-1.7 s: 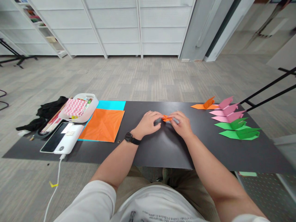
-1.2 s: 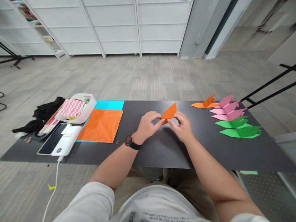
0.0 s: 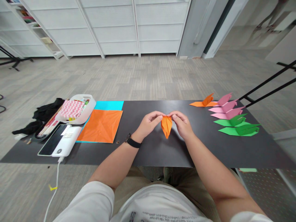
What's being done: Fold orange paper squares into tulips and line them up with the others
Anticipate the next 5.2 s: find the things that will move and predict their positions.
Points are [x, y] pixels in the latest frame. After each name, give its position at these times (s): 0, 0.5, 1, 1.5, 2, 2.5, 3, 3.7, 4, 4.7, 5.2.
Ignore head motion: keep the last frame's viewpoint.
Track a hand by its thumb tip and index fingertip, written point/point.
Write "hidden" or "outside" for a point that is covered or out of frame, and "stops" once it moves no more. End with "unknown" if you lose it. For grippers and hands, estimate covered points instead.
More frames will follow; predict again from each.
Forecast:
orange origami tulip: [166, 125] [164, 120] [165, 120] [165, 120] [165, 118] [163, 115] [165, 114] [166, 114] [165, 116] [162, 125] [162, 126]
left hand: [162, 117]/[165, 117] [162, 118]/[162, 110] [164, 118]/[164, 118] [166, 121]/[165, 119] [164, 119]/[163, 116] [163, 117]/[159, 121] [162, 118]/[159, 120] [162, 117]/[161, 110] [161, 117]/[161, 116] [160, 125]/[158, 124] [161, 125]/[160, 123]
right hand: [171, 116]/[168, 117] [168, 117]/[167, 117] [168, 119]/[167, 118] [168, 118]/[167, 119] [169, 118]/[167, 118] [170, 117]/[167, 111] [169, 116]/[169, 116] [171, 115]/[170, 116] [170, 115]/[170, 117] [165, 124]/[164, 122] [164, 125]/[165, 125]

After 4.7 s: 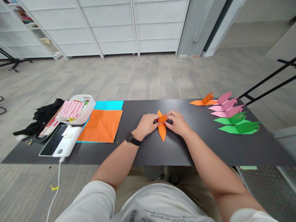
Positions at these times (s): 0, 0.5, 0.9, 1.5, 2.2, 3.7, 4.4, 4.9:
left hand: [160, 124]/[158, 123] [162, 124]/[160, 122] [160, 118]/[161, 116] [160, 119]/[162, 118] [163, 120]/[162, 118] [162, 119]/[162, 118] stops
right hand: [165, 123]/[164, 121] [165, 124]/[165, 124] [164, 122]/[162, 119] [173, 114]/[173, 109] [174, 114]/[172, 112] [168, 117]/[168, 118] [168, 117]/[168, 115] [168, 117]/[168, 115]

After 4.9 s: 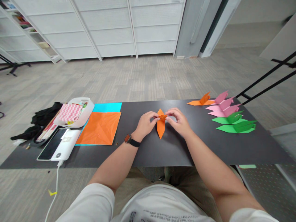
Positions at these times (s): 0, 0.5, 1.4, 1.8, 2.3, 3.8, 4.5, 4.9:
orange origami tulip: [161, 123] [161, 120] [161, 123] [161, 123] [206, 106] [204, 104] stops
right hand: [166, 118]/[165, 116] [165, 118]/[165, 118] [165, 122]/[164, 122] [165, 123]/[165, 123] [208, 111]/[207, 112] [207, 110]/[207, 109] [207, 110]/[208, 109] [208, 113]/[209, 112]

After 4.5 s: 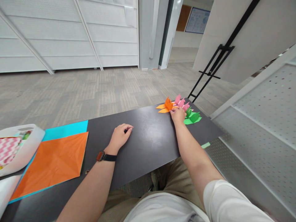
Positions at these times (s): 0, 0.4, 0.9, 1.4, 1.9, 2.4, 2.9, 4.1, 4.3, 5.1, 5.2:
orange paper square: [54, 164] [54, 164] [54, 164] [54, 164] [54, 164] [54, 164] [54, 164] [48, 162] [41, 157] [131, 137] [132, 137]
left hand: [131, 128]/[133, 129] [131, 129]/[133, 130] [131, 129]/[134, 129] [132, 129]/[134, 130] [130, 129]/[133, 127] [127, 126]/[127, 123] [113, 119]/[109, 115] [74, 156]/[69, 156] [67, 153]/[62, 155] [139, 133]/[139, 131] [129, 131]/[131, 128]
right hand: [171, 110]/[171, 109] [172, 113]/[173, 112] [174, 115]/[175, 112] [175, 116]/[174, 114] [170, 108]/[168, 108] [136, 115]/[136, 116] [137, 113]/[138, 114] [138, 113]/[138, 113] [138, 113]/[138, 113] [142, 112]/[141, 111] [139, 117]/[138, 115]

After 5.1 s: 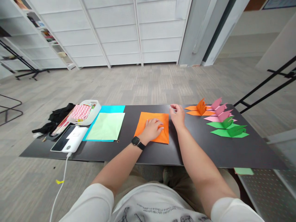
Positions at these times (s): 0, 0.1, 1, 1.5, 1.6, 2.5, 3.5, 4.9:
left hand: [162, 127]/[162, 125] [153, 123]/[156, 121] [119, 124]/[119, 120] [153, 122]/[155, 118] [156, 125]/[158, 120] [150, 131]/[150, 117] [152, 127]/[151, 118] [152, 136]/[156, 124]
right hand: [169, 108]/[168, 107] [165, 113]/[164, 111] [162, 120]/[161, 118] [164, 121]/[160, 118] [164, 120]/[161, 118] [166, 123]/[164, 117] [159, 121]/[157, 116] [165, 126]/[164, 117]

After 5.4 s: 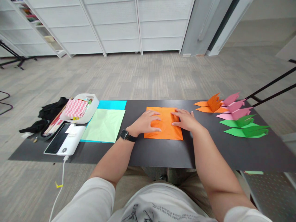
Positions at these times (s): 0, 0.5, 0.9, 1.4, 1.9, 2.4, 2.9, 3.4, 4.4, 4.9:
orange paper square: [163, 123] [165, 119] [164, 114] [164, 108] [163, 110] [166, 116] [167, 122] [169, 128] stops
left hand: [161, 132]/[162, 123] [163, 133]/[163, 131] [158, 121]/[159, 123] [152, 112]/[152, 113] [155, 117]/[152, 108] [152, 118]/[151, 119] [155, 118]/[155, 117] [158, 122]/[158, 119] [169, 135]/[176, 129] [167, 131]/[171, 125]
right hand: [172, 123]/[171, 114] [173, 119]/[173, 112] [178, 113]/[173, 112] [175, 114]/[172, 114] [179, 111]/[177, 111] [179, 119]/[177, 119] [179, 116]/[178, 114] [176, 118]/[175, 119] [174, 118]/[174, 120] [173, 117]/[172, 118]

